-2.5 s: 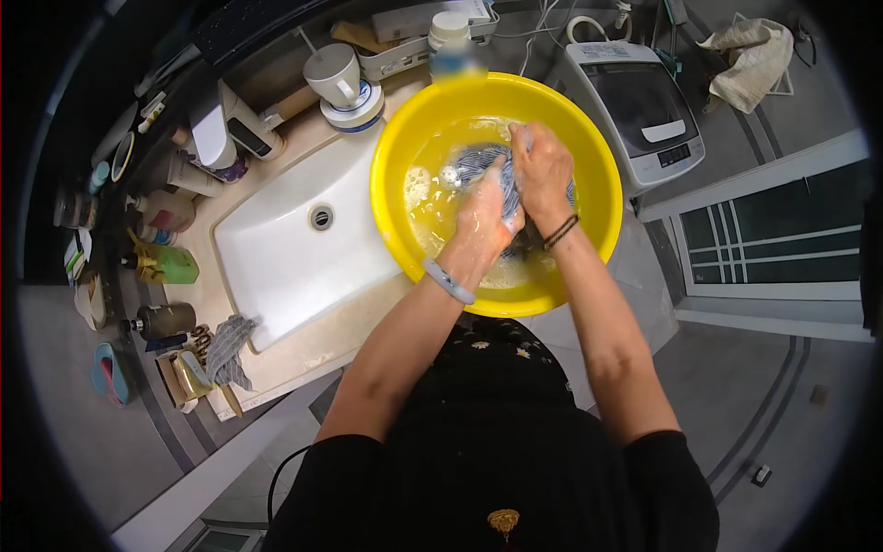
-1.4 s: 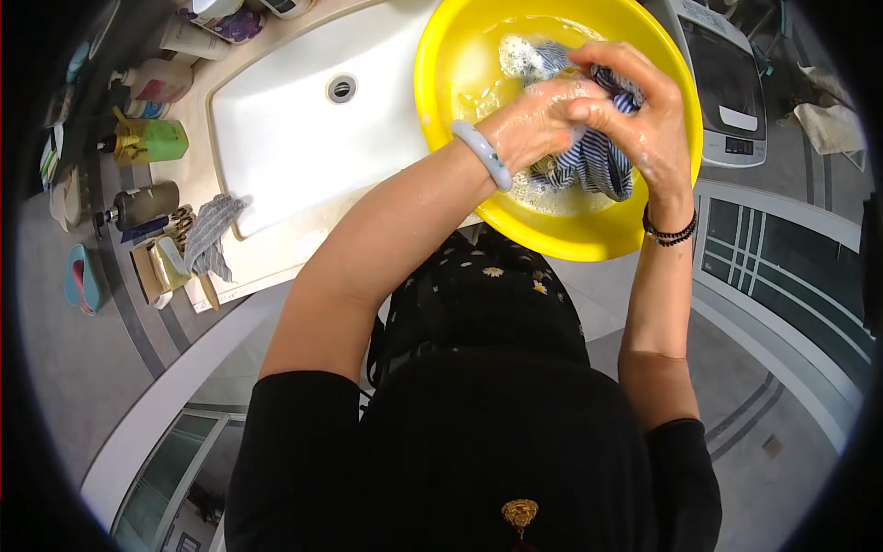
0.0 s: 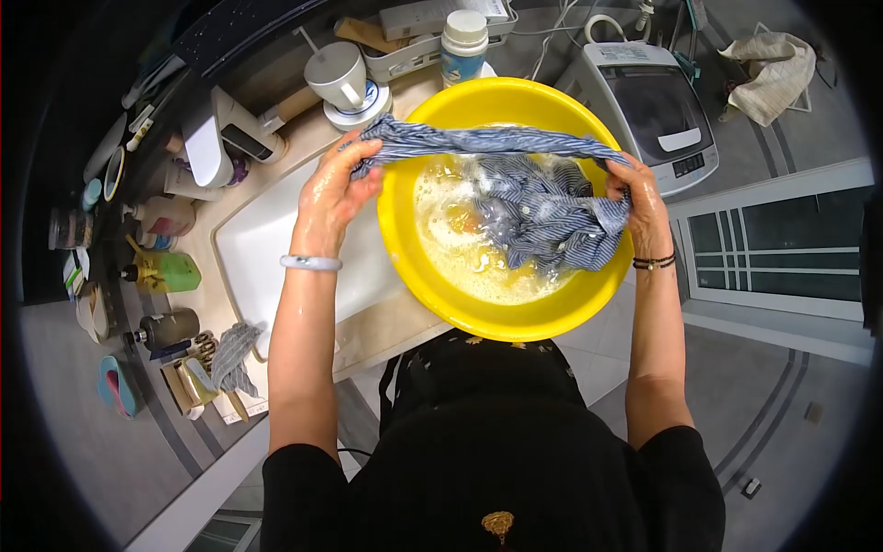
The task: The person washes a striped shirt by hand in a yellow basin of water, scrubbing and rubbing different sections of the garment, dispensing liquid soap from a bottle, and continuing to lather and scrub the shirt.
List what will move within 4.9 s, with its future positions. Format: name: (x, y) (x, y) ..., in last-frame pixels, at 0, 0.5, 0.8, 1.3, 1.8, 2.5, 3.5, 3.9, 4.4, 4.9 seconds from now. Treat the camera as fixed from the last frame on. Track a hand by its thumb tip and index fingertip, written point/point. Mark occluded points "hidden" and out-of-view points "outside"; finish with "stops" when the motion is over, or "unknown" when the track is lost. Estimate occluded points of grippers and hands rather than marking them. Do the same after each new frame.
blue and white striped shirt: (545, 200) (532, 203) (537, 194) (507, 193) (543, 198) (525, 200) (561, 198) (582, 192) (567, 167) (499, 189)
left hand: (378, 144)/(378, 137) (460, 165)/(443, 151) (448, 154)/(450, 152) (444, 151)/(452, 150) (471, 158)/(481, 152) (527, 96)/(518, 94) (454, 155)/(454, 154) (524, 185)/(510, 161) (481, 134)/(493, 134) (474, 74)/(485, 88)
right hand: (603, 162)/(596, 155) (480, 161)/(480, 144) (470, 180)/(467, 160) (488, 133)/(498, 132) (460, 170)/(468, 160) (539, 90)/(509, 105) (704, 158)/(687, 150) (708, 114)/(686, 116) (735, 91)/(728, 79) (551, 170)/(559, 112)

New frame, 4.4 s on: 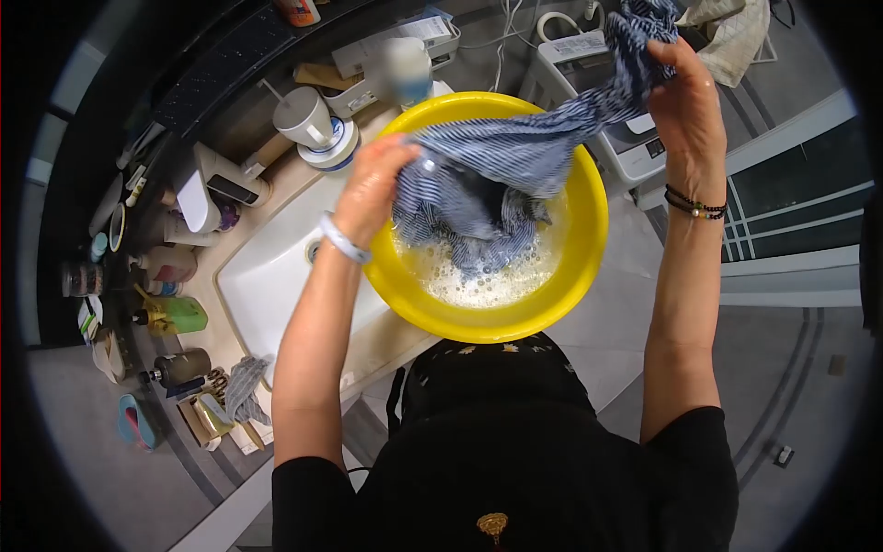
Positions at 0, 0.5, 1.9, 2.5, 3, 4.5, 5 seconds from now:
blue and white striped shirt: (499, 166) (434, 198) (483, 169) (504, 171) (462, 212) (421, 227) (438, 220)
left hand: (421, 152)/(434, 149) (392, 101)/(408, 111) (439, 142)/(446, 139) (368, 150)/(384, 147) (393, 128)/(395, 129) (120, 320)/(123, 309) (123, 313)/(127, 306)
right hand: (654, 47)/(644, 37) (481, 172)/(476, 116) (582, 79)/(568, 90) (683, 93)/(657, 100) (505, 153)/(458, 170) (398, 189)/(409, 175) (414, 180)/(428, 173)

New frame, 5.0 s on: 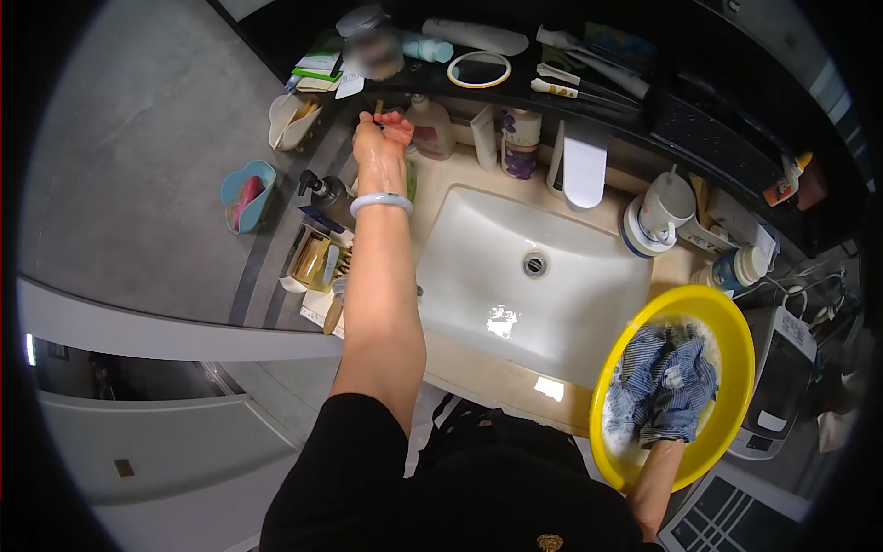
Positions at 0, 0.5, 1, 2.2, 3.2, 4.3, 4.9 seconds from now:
blue and white striped shirt: (668, 382) (670, 385) (678, 394) (702, 422) (706, 414) (694, 430) (691, 418)
left hand: (360, 115)/(375, 117) (361, 114)/(381, 119) (698, 343)/(703, 337) (729, 344)/(718, 355) (731, 368)/(725, 363) (727, 381)/(740, 362) (728, 418)/(744, 400)
right hand: (688, 350)/(691, 349) (687, 358)/(692, 347) (692, 389)/(706, 375) (690, 436)/(724, 416) (720, 420)/(739, 404) (708, 401)/(729, 382) (726, 400)/(728, 366)

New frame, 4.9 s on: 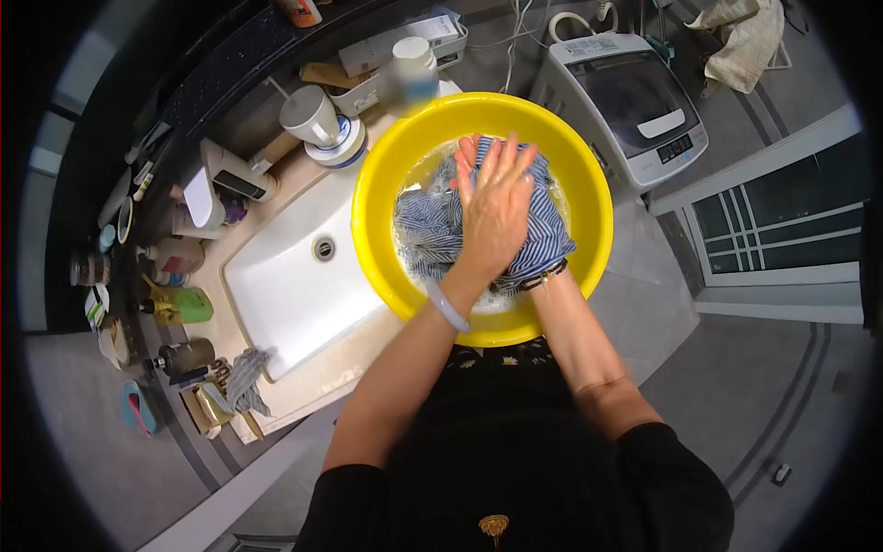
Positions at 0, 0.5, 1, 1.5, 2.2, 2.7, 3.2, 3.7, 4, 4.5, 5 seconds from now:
blue and white striped shirt: (490, 221) (501, 219) (484, 217) (484, 203) (478, 206) (446, 209) (477, 208) (473, 197) (455, 203) (450, 206) (474, 203)
left hand: (521, 178)/(522, 146) (485, 155)/(470, 133) (449, 178)/(454, 171) (445, 173)/(473, 160) (415, 177)/(439, 158) (398, 166)/(415, 151) (450, 172)/(465, 161) (420, 160)/(426, 154) (397, 159)/(402, 150) (400, 148)/(409, 151) (446, 176)/(459, 172)
right hand: (513, 167)/(478, 144) (562, 169)/(516, 150) (574, 167)/(522, 156) (452, 191)/(453, 174) (414, 188)/(429, 151) (456, 159)/(443, 158) (441, 172)/(455, 160) (509, 150)/(504, 135) (499, 149)/(494, 127) (467, 168)/(463, 149) (427, 204)/(441, 200)

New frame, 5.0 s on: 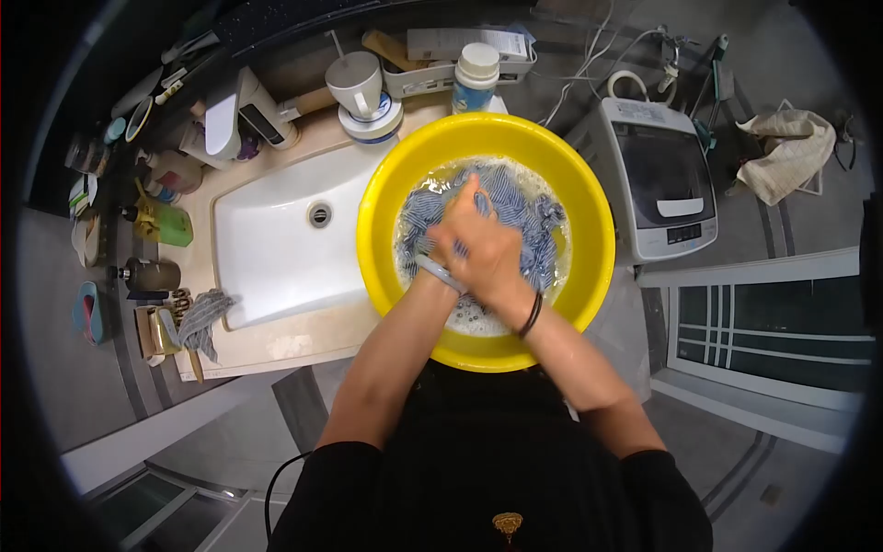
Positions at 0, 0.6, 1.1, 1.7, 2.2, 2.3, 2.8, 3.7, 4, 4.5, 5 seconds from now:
blue and white striped shirt: (490, 228) (485, 226) (488, 217) (484, 233) (473, 232) (488, 225) (501, 234) (493, 219) (506, 221) (491, 224) (492, 231)
left hand: (470, 191)/(483, 191) (466, 195)/(486, 190) (448, 161)/(451, 150) (472, 183)/(484, 165) (446, 161)/(458, 158) (462, 175)/(480, 175) (491, 184)/(503, 177) (462, 171)/(484, 172) (495, 165)/(504, 155) (466, 151)/(472, 145) (474, 165)/(493, 167)
right hand: (448, 215)/(462, 215) (463, 187)/(474, 197) (527, 176)/(529, 160) (460, 174)/(472, 175) (484, 187)/(487, 187) (463, 188)/(469, 188) (506, 140)/(509, 146) (456, 192)/(475, 203) (509, 143)/(500, 145) (505, 175)/(500, 166) (471, 188)/(482, 199)

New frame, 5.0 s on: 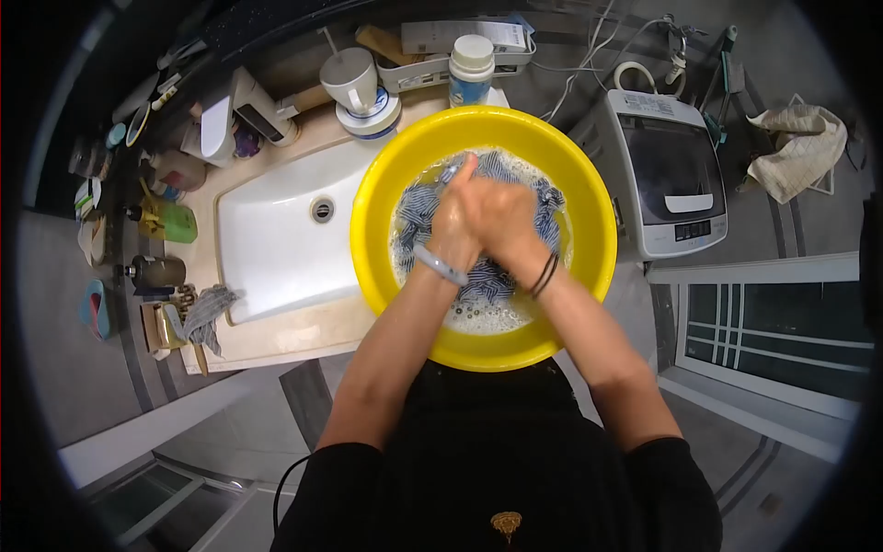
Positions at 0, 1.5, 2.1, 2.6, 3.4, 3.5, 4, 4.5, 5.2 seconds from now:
blue and white striped shirt: (486, 228) (471, 230) (489, 212) (483, 269) (479, 248) (484, 239) (478, 255) (482, 251) (483, 245)
left hand: (467, 161)/(486, 162) (545, 209)/(534, 204) (479, 171)/(484, 169) (488, 248)/(473, 241) (434, 158)/(452, 158) (440, 161)/(466, 161) (446, 185)/(431, 170) (463, 181)/(470, 166) (529, 214)/(521, 206)
right hand: (462, 184)/(475, 195) (529, 129)/(530, 160) (559, 131)/(532, 142) (508, 249)/(505, 234) (455, 213)/(462, 195) (444, 223)/(453, 210) (476, 182)/(485, 163) (450, 180)/(462, 174) (485, 170)/(476, 160)

